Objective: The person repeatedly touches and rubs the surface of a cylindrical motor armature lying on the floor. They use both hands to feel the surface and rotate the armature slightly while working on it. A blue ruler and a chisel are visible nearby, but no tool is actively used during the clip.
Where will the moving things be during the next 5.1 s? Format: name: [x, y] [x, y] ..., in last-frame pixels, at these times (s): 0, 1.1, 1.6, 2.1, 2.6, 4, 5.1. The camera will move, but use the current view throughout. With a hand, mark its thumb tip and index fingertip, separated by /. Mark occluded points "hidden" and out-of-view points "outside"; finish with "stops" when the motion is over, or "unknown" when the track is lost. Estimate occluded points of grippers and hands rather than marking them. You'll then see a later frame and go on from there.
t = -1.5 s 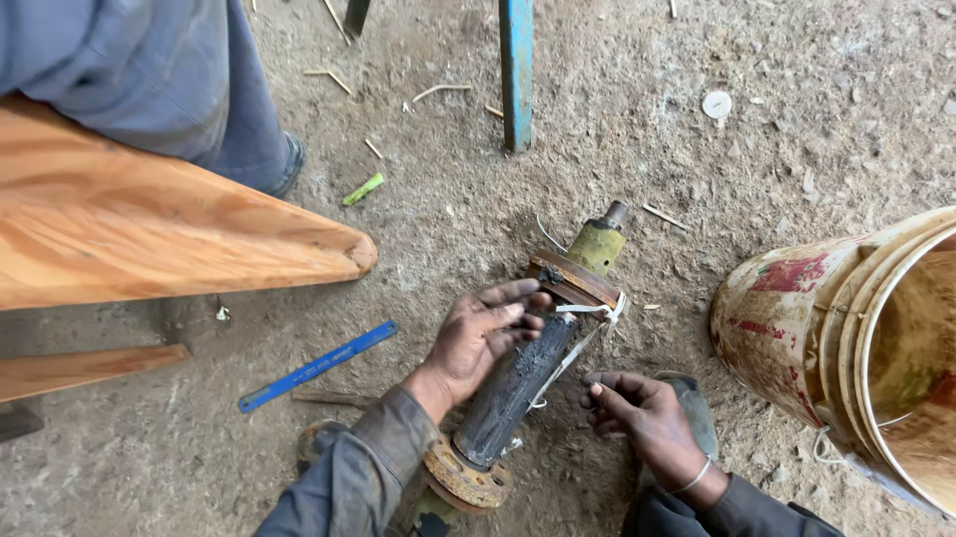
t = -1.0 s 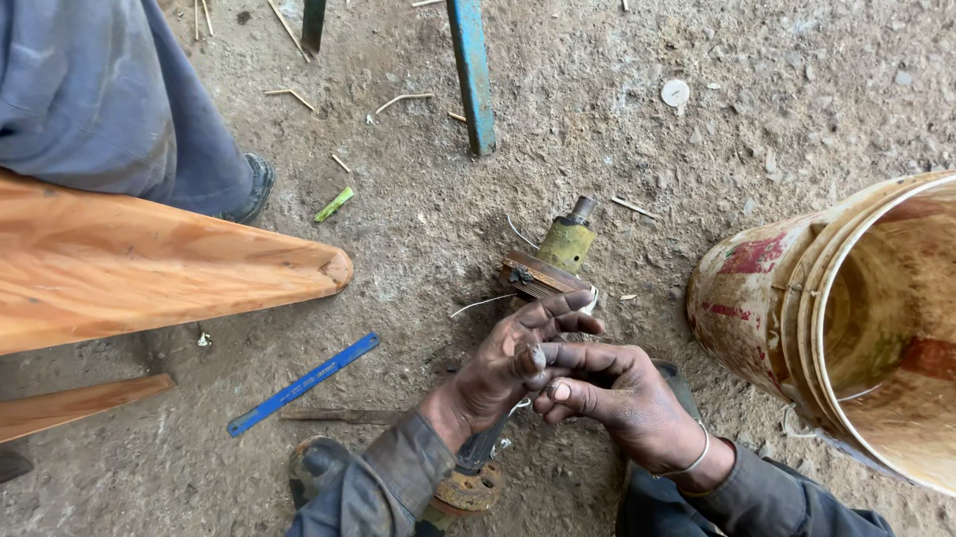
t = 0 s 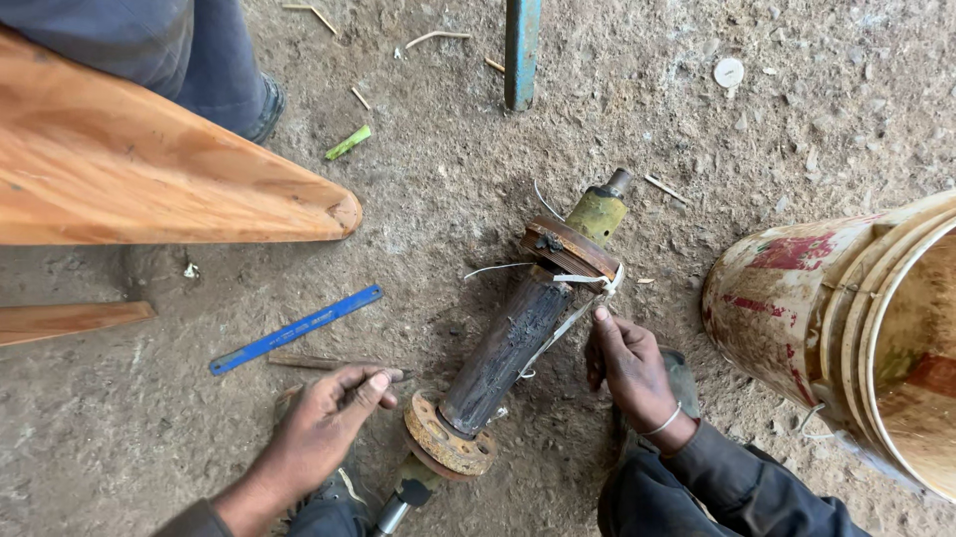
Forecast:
left hand: [387, 389]/[399, 385] [413, 410]/[419, 406] [423, 413]/[430, 406] [427, 416]/[434, 409] [431, 414]/[438, 406] [457, 426]/[450, 424] [511, 376]/[486, 378]
right hand: [602, 315]/[595, 349] [548, 343]/[540, 314] [557, 343]/[551, 311] [555, 349]/[553, 311] [556, 348]/[560, 301] [558, 342]/[542, 323] [577, 329]/[576, 329]

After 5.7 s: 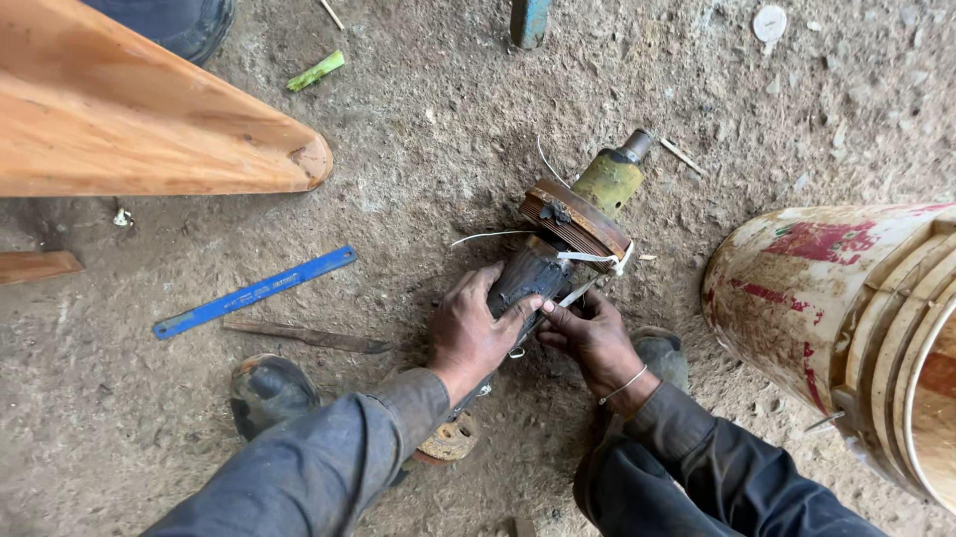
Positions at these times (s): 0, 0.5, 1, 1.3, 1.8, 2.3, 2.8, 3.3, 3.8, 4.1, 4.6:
left hand: [540, 300]/[498, 269] [527, 302]/[495, 273] [546, 290]/[501, 275] [552, 279]/[499, 276] [536, 280]/[506, 272] [448, 282]/[464, 266] [549, 351]/[598, 294] [443, 359]/[447, 319] [500, 375]/[505, 306] [489, 383]/[487, 317] [490, 382]/[494, 302]
right hand: [551, 305]/[555, 295] [552, 310]/[552, 292] [546, 303]/[551, 287] [542, 305]/[547, 289] [539, 304]/[545, 287] [572, 320]/[563, 316] [562, 336]/[540, 333] [580, 319]/[573, 310] [551, 308]/[544, 283] [568, 305]/[565, 285] [559, 320]/[556, 300]

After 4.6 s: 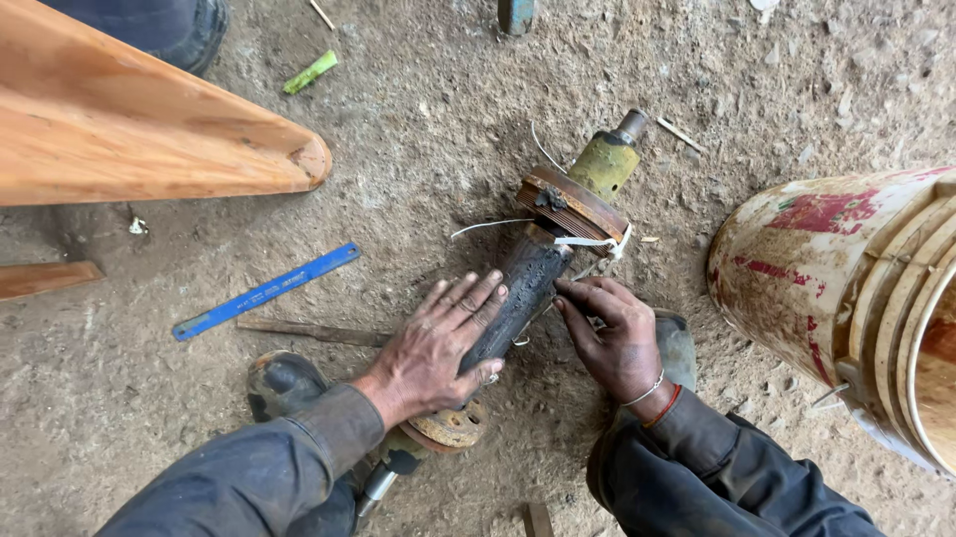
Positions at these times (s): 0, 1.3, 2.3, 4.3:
left hand: [496, 368]/[496, 289] [488, 386]/[502, 328] [492, 382]/[492, 309] [326, 458]/[318, 443]

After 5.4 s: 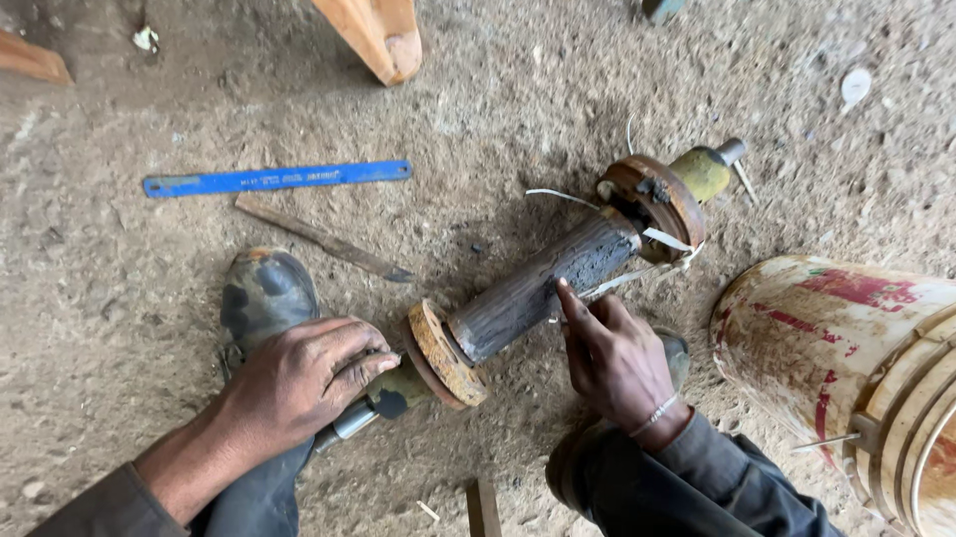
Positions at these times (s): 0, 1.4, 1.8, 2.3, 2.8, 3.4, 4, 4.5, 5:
left hand: [386, 369]/[379, 353] [389, 365]/[380, 351] [392, 363]/[382, 350] [389, 367]/[380, 352] [397, 369]/[384, 359] [397, 372]/[385, 362] [400, 376]/[388, 364] [437, 426]/[440, 398] [434, 408]/[447, 388]
right hand: [565, 337]/[556, 302] [561, 337]/[543, 295] [554, 351]/[527, 296] [595, 332]/[573, 293] [570, 346]/[528, 304] [558, 354]/[544, 285] [543, 361]/[530, 318] [540, 371]/[521, 309] [547, 360]/[552, 297]

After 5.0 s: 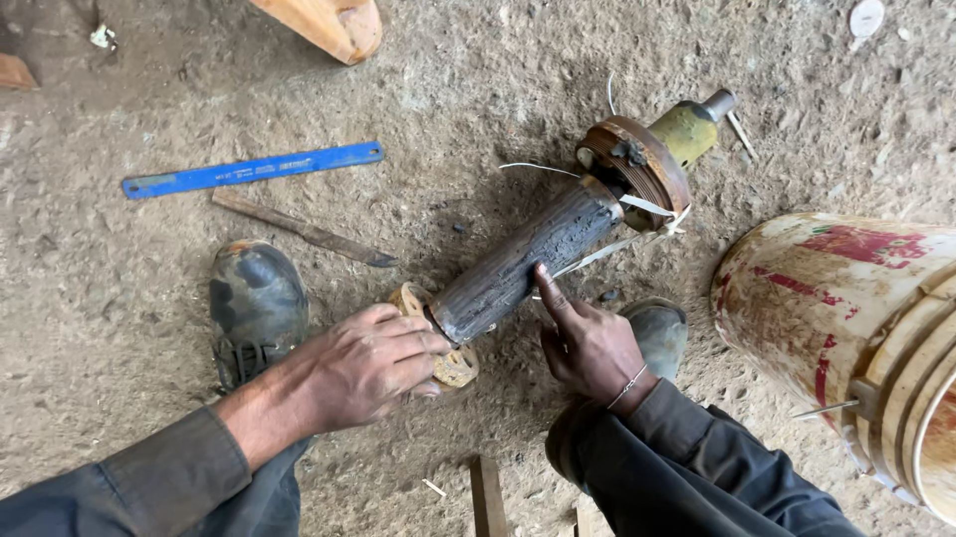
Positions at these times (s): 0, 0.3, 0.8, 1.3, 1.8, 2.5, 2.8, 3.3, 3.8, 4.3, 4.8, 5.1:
left hand: [421, 389]/[434, 368] [413, 370]/[427, 361] [410, 359]/[428, 347] [410, 364]/[430, 349] [413, 366]/[433, 351] [410, 367]/[430, 351] [426, 373]/[432, 354] [419, 374]/[431, 350] [414, 372]/[434, 350] [416, 368]/[430, 354] [425, 371]/[436, 352] [427, 375]/[431, 355]
right hand: [538, 335]/[537, 271] [527, 345]/[513, 283] [551, 319]/[553, 256] [548, 334]/[531, 269] [553, 321]/[557, 242] [559, 325]/[559, 245] [552, 344]/[534, 261] [543, 332]/[541, 260] [521, 370]/[484, 313] [559, 324]/[529, 274] [574, 312]/[549, 255] [585, 303]/[567, 240]

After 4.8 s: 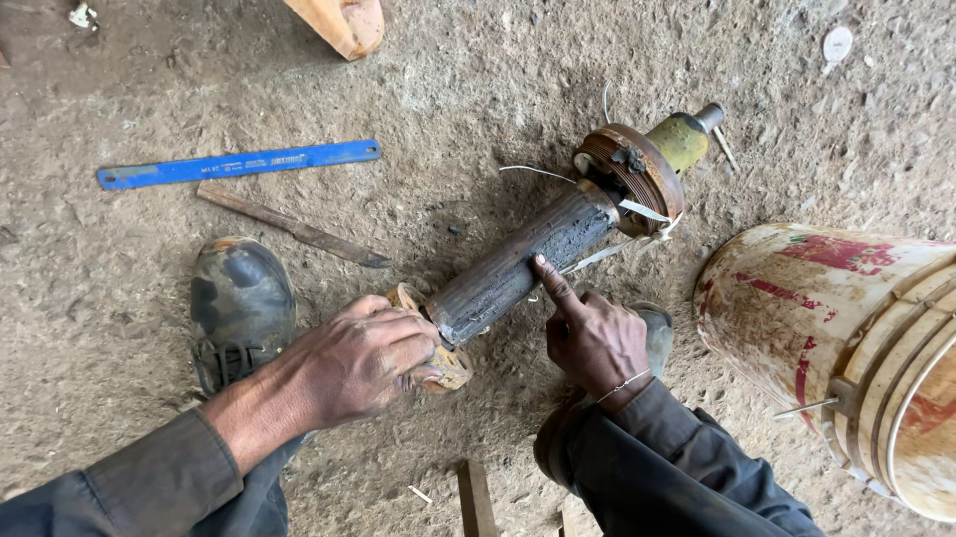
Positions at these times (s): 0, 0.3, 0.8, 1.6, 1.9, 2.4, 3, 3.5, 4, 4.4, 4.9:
left hand: [420, 373]/[430, 353] [422, 376]/[426, 356] [418, 374]/[427, 356] [412, 370]/[425, 350] [417, 372]/[424, 352] [425, 386]/[422, 363] [425, 391]/[421, 364] [422, 389]/[423, 362] [421, 381]/[415, 362] [439, 374]/[420, 364] [539, 367]/[531, 339]
right hand: [564, 315]/[542, 258] [576, 306]/[559, 244] [582, 291]/[589, 230] [560, 311]/[557, 242] [550, 311]/[543, 252] [547, 318]/[543, 251] [542, 310]/[536, 276] [529, 314]/[531, 265] [519, 328]/[506, 289] [552, 318]/[539, 307] [537, 356]/[520, 363]

